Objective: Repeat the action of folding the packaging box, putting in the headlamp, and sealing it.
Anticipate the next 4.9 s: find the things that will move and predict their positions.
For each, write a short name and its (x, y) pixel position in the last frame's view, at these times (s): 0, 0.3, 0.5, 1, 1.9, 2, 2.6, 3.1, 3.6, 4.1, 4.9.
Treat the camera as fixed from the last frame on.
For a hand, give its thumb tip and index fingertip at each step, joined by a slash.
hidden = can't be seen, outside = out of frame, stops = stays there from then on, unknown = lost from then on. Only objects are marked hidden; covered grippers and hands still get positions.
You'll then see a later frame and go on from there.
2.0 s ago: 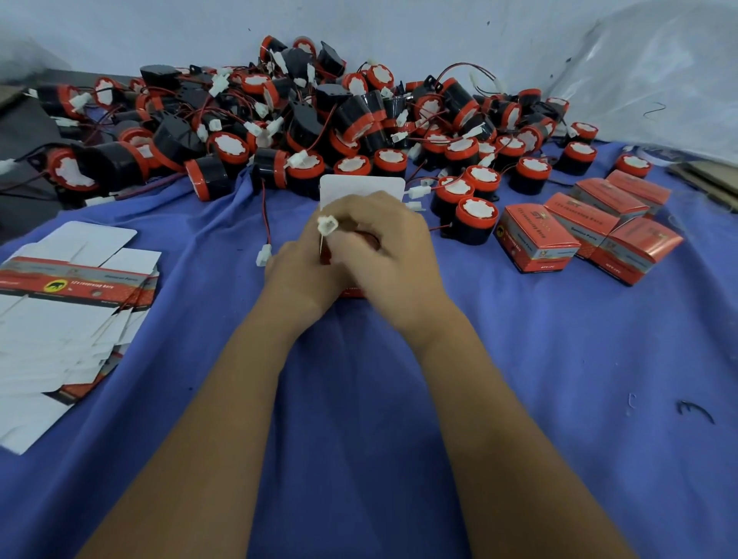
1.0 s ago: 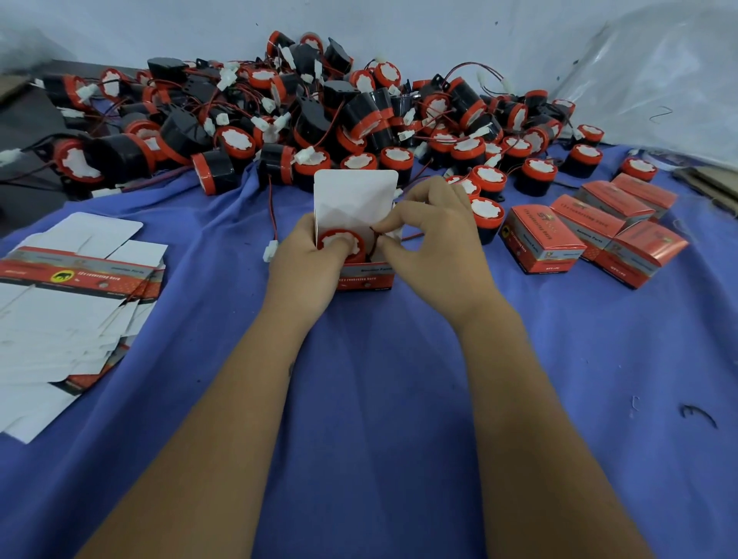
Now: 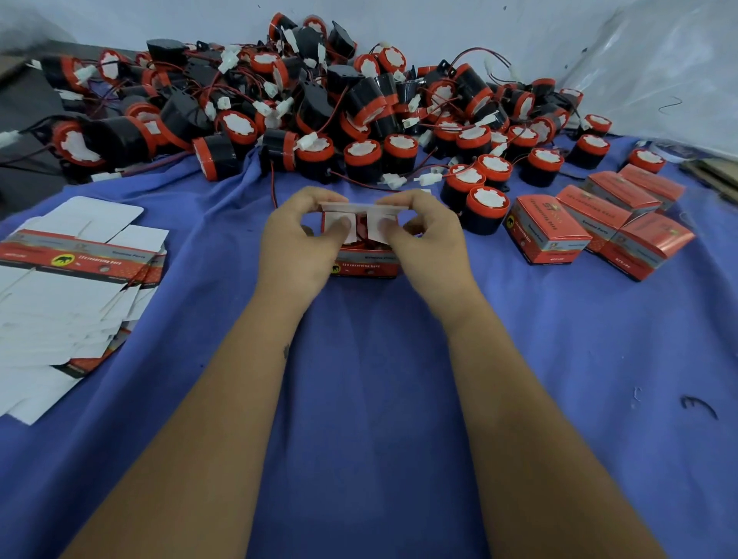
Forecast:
red packaging box: (362, 244) (359, 244) (363, 238) (364, 234) (365, 230) (371, 230) (388, 226) (532, 224) (525, 235) stops
stack of flat box blanks: (72, 302) (72, 302) (72, 302) (72, 302) (72, 302) (72, 302) (72, 302) (72, 302) (77, 306) (96, 304) (61, 238)
red packaging box: (78, 257) (78, 257) (78, 257) (78, 257) (78, 257) (78, 257) (78, 257) (78, 257) (100, 257) (110, 253) (118, 183)
left hand: (343, 217)/(350, 200) (320, 227)/(350, 204) (338, 220)/(354, 199) (347, 232)/(351, 199) (351, 237)/(352, 225) (347, 248)/(356, 226) (353, 247)/(364, 199) (350, 247)/(372, 235) outside/(20, 179) (74, 256)/(20, 271) (36, 196)/(57, 186)
right hand: (390, 225)/(378, 205) (381, 230)/(377, 224) (378, 234)/(380, 209) (372, 237)/(379, 204) (389, 237)/(389, 214) (387, 238)/(388, 219) (374, 246)/(404, 229) (505, 248)/(552, 215) (38, 360)/(37, 295) (101, 269)/(110, 269) (125, 232)/(155, 241)

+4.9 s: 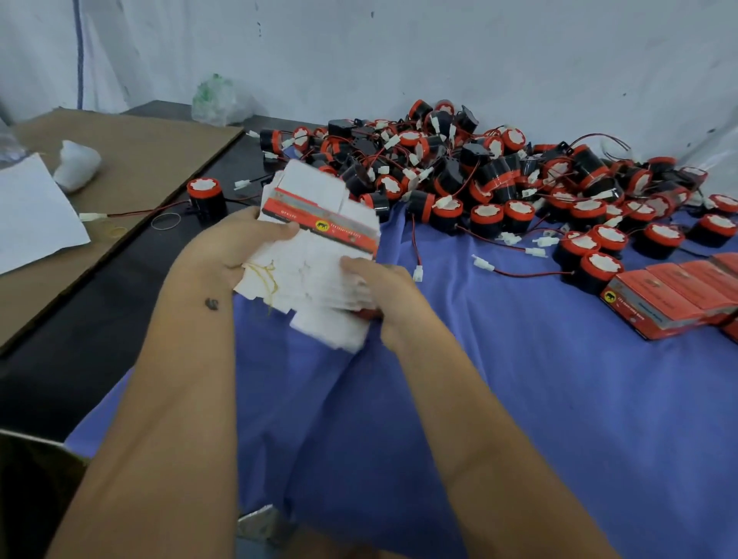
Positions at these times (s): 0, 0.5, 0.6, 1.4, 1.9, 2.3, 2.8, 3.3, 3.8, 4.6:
stack of flat box blanks: (314, 258) (500, 233) (500, 243) (500, 297) (500, 305) stops
red packaging box: (321, 224) (511, 209) (508, 220) (479, 270) (471, 266) (475, 229) (462, 247) (479, 255) (490, 253) (485, 262)
left hand: (295, 231)/(296, 224) (382, 275)/(366, 250) (354, 266)/(343, 242) (448, 268)/(470, 256) (462, 285)/(459, 238) (470, 262)/(458, 214) (439, 241)/(457, 217) (486, 268)/(478, 228) (484, 234)/(488, 201) (457, 218)/(477, 206)
right hand: (341, 258)/(346, 266) (516, 250)/(506, 246) (521, 257)/(517, 256) (517, 289)/(532, 272) (470, 286)/(494, 264) (493, 267)/(531, 222) (494, 298)/(485, 242) (497, 265)/(517, 237) (501, 251)/(529, 217) (507, 255)/(515, 233)

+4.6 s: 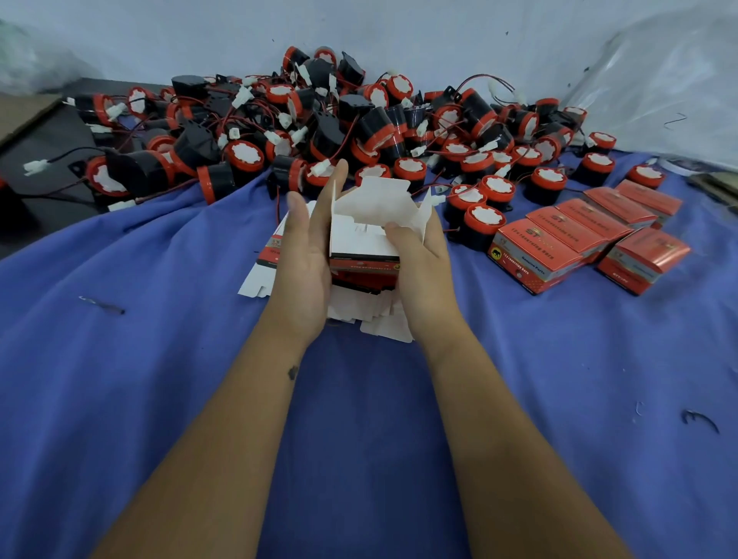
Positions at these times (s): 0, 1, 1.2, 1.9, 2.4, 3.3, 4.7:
red packaging box: (369, 234) (365, 235) (365, 234) (365, 235) (369, 244) (367, 245) (316, 216)
left hand: (306, 186)/(342, 167) (325, 204)/(335, 174) (324, 202)/(334, 170) (327, 205)/(349, 184) (344, 225)/(369, 219) (344, 237)/(356, 201) (335, 237)/(292, 201)
right hand: (385, 224)/(383, 197) (379, 232)/(375, 200) (378, 234)/(379, 196) (375, 226)/(374, 195) (389, 225)/(372, 219) (403, 208)/(385, 204) (478, 233)/(535, 206)

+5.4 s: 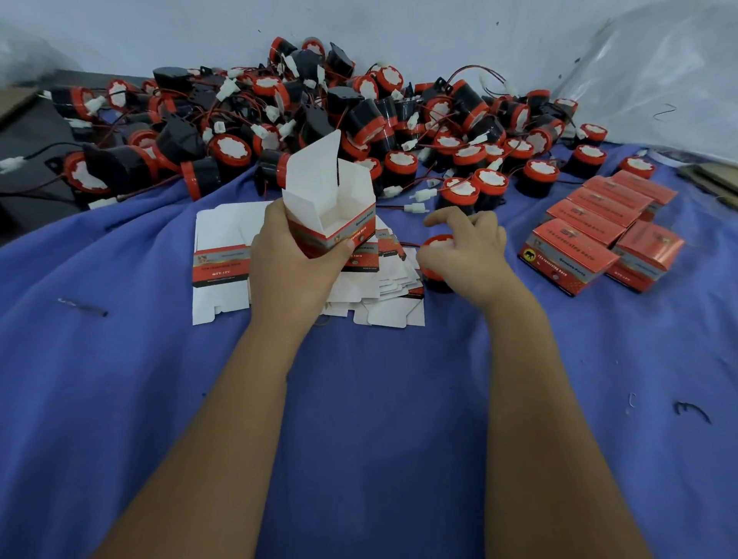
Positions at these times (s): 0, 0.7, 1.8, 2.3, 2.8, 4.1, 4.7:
red packaging box: (331, 214) (337, 219) (349, 230) (346, 238) (357, 258) (354, 251) (349, 242)
red and black headlamp: (438, 260) (482, 210) (355, 236) (340, 236) (339, 255) (339, 250) (346, 244)
left hand: (351, 234)/(303, 199) (355, 241)/(307, 201) (363, 267)/(341, 208) (350, 225)/(338, 193) (342, 248)/(348, 211) (339, 237)/(345, 208) (328, 215)/(337, 216)
right hand: (416, 247)/(421, 222) (483, 182)/(496, 185) (343, 242)/(352, 221) (369, 227)/(353, 241) (437, 190)/(431, 187) (373, 230)/(365, 197) (357, 227)/(346, 203)

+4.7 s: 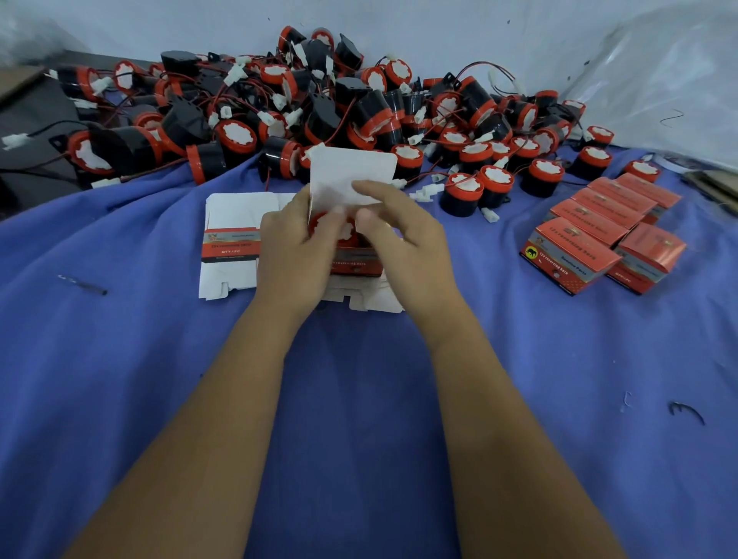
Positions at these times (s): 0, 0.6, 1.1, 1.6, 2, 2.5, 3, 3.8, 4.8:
red packaging box: (352, 231) (350, 241) (349, 231) (354, 236) (352, 231) (356, 229) (358, 226) (354, 222) (511, 221)
left hand: (332, 202)/(341, 204) (319, 221)/(335, 205) (319, 234)/(335, 193) (330, 218)/(345, 199) (332, 220)/(348, 198) (336, 231)/(348, 208) (345, 232)/(357, 205) (352, 225)/(359, 222) (325, 234)/(352, 230)
right hand: (361, 215)/(351, 191) (388, 236)/(366, 218) (351, 250)/(362, 203) (365, 218)/(365, 196) (369, 227)/(371, 207) (383, 233)/(383, 231) (382, 226)/(381, 213) (371, 240)/(377, 240) (502, 234)/(541, 227)

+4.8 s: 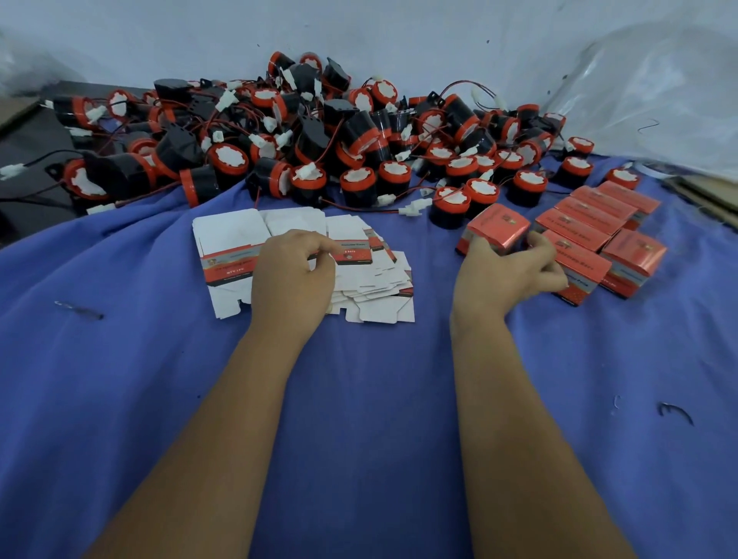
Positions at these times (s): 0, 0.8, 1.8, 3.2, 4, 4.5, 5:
red packaging box: (495, 233) (523, 245) stops
red packaging box: (233, 263) (297, 249) (325, 230) (331, 222) (344, 235) (350, 241) (348, 242)
left hand: (317, 252)/(343, 246) (270, 243)/(276, 228) (334, 249)/(291, 188) (336, 220)/(296, 156) (322, 227)/(325, 203) (322, 231)/(325, 187) (324, 224)/(336, 190)
right hand: (488, 245)/(525, 237) (327, 275)/(330, 239) (367, 222)/(370, 234) (342, 232)/(355, 190) (363, 235)/(357, 216) (375, 211)/(352, 199) (363, 232)/(356, 198)

